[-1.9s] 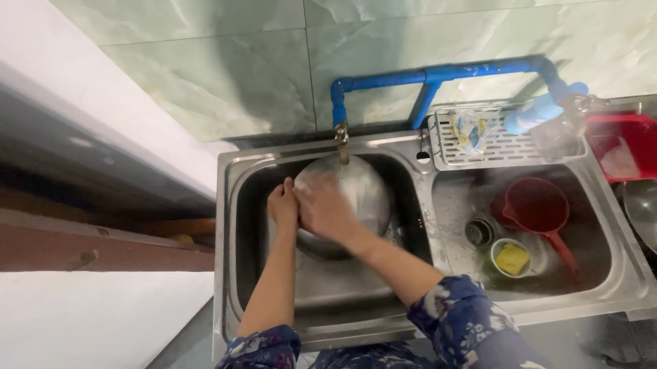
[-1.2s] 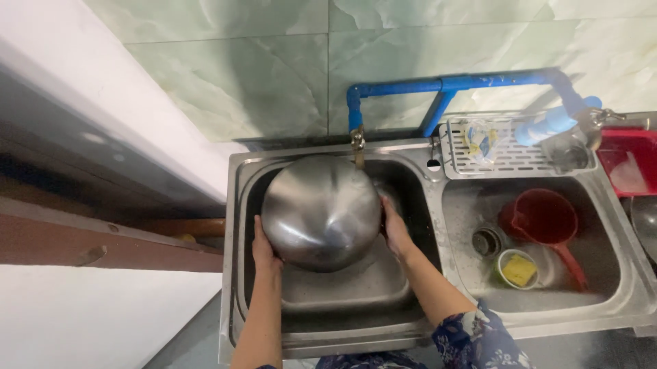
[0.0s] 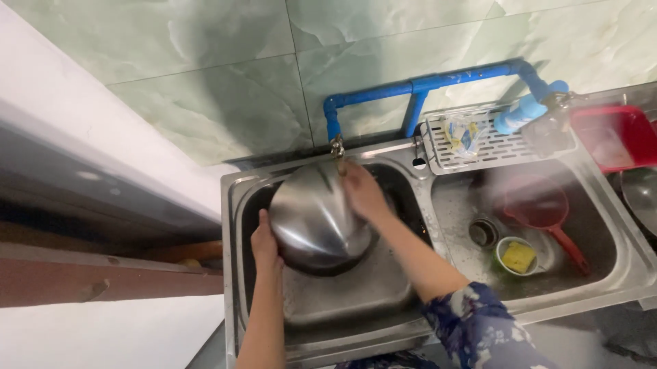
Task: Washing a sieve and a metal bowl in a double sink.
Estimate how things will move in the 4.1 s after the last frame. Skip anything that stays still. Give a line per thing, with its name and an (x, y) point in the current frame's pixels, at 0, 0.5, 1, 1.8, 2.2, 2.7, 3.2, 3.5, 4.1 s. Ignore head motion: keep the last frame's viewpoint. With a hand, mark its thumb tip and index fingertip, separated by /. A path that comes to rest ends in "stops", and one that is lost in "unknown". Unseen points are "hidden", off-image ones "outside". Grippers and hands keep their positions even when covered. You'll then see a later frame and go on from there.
large steel mixing bowl: (321, 218) (308, 209) (287, 213) (350, 187) (348, 233) (375, 218) (402, 214) (398, 211) (391, 236)
left hand: (263, 209)/(280, 213) (253, 237)/(269, 224) (254, 238)/(267, 225) (286, 170)/(304, 175) (292, 201)/(299, 200) (315, 194)/(325, 184) (356, 184)/(353, 184) (355, 174)/(348, 171) (332, 187)/(318, 195)
right hand: (342, 179)/(336, 167) (372, 211)/(351, 212) (322, 230)/(321, 203) (416, 180)/(404, 170) (418, 228)/(405, 228) (446, 198)/(444, 169) (455, 195)/(465, 153) (459, 199)/(462, 162) (447, 196)/(431, 182)

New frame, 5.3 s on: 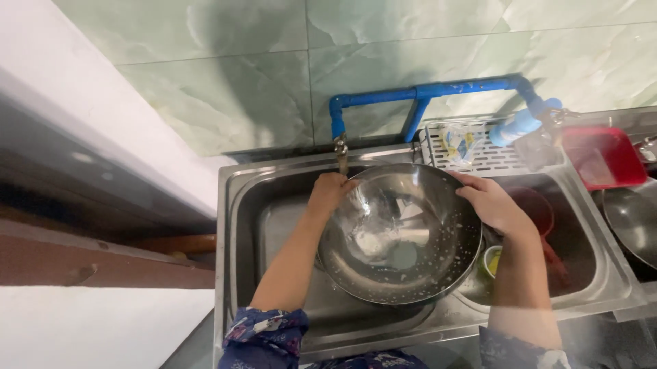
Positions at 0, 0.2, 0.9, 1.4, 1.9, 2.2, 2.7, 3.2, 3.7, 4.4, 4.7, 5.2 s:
large steel mixing bowl: (400, 234) (391, 234) (307, 240) (305, 237) (308, 215) (308, 222) (357, 227) (344, 217) (313, 217) (253, 202) (278, 202) (322, 227)
left hand: (356, 182)/(344, 190) (334, 168)/(328, 188) (269, 193)/(268, 191) (278, 182)/(276, 178) (265, 185)/(263, 174) (254, 223)/(252, 197) (310, 250)/(311, 240) (319, 259)/(325, 262) (286, 263)/(281, 251) (202, 270)/(175, 241) (219, 253)/(193, 227) (279, 259)/(265, 234)
right hand: (457, 193)/(444, 180) (448, 193)/(435, 181) (327, 224)/(305, 208) (327, 253)/(313, 238) (347, 259)/(344, 242) (367, 221)/(379, 194) (405, 231)/(407, 217) (395, 195)/(385, 173) (290, 265)/(286, 254) (301, 213)/(300, 207) (315, 192)/(312, 190) (359, 187)/(351, 176)

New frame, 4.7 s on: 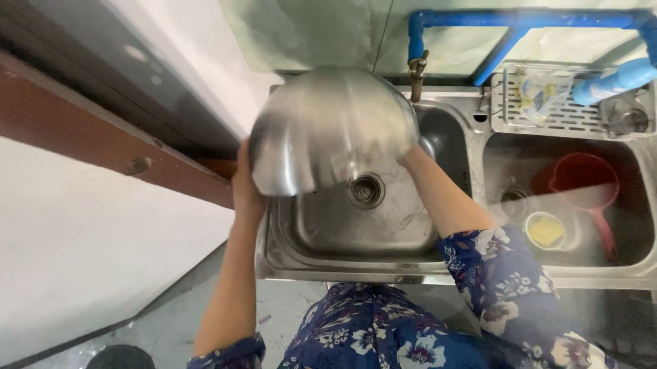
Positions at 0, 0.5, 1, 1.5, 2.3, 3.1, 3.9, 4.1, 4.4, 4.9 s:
large steel mixing bowl: (333, 131) (371, 166) (373, 153) (367, 168) (357, 164) (425, 175) (385, 139) (358, 135) (303, 93) (307, 62)
small metal tap handle: (419, 64) (419, 64) (419, 64) (419, 64) (419, 64) (419, 64) (419, 64) (419, 64) (404, 46) (406, 31)
left hand: (268, 172)/(246, 140) (323, 190)/(311, 163) (326, 176)/(309, 140) (319, 191)/(306, 161) (315, 186)/(297, 154) (367, 143)/(377, 157) (324, 98)/(333, 106) (298, 102)/(308, 107) (225, 92)/(247, 95) (226, 89)/(247, 84)
right hand: (369, 129)/(365, 127) (420, 130)/(414, 116) (330, 201)/(320, 196) (328, 203)/(325, 184) (409, 163)/(398, 144) (508, 154)/(485, 165) (458, 120)/(448, 119) (436, 101)/(436, 88) (415, 73)/(413, 36) (422, 48)/(415, 22)

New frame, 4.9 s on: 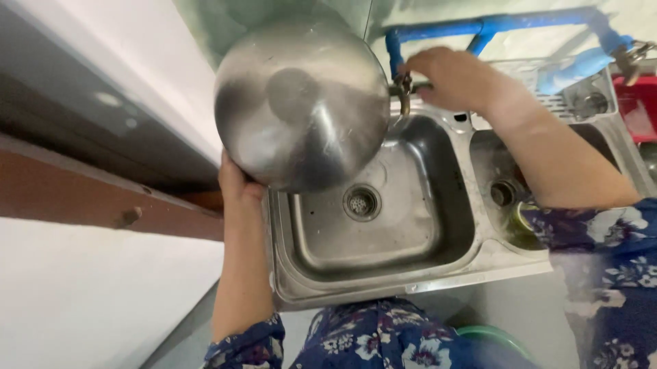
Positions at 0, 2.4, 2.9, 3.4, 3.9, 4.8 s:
large steel mixing bowl: (302, 105) outside outside outside hidden hidden
left hand: (226, 138)/(245, 130) outside outside unknown
right hand: (414, 87)/(404, 65) outside outside outside unknown

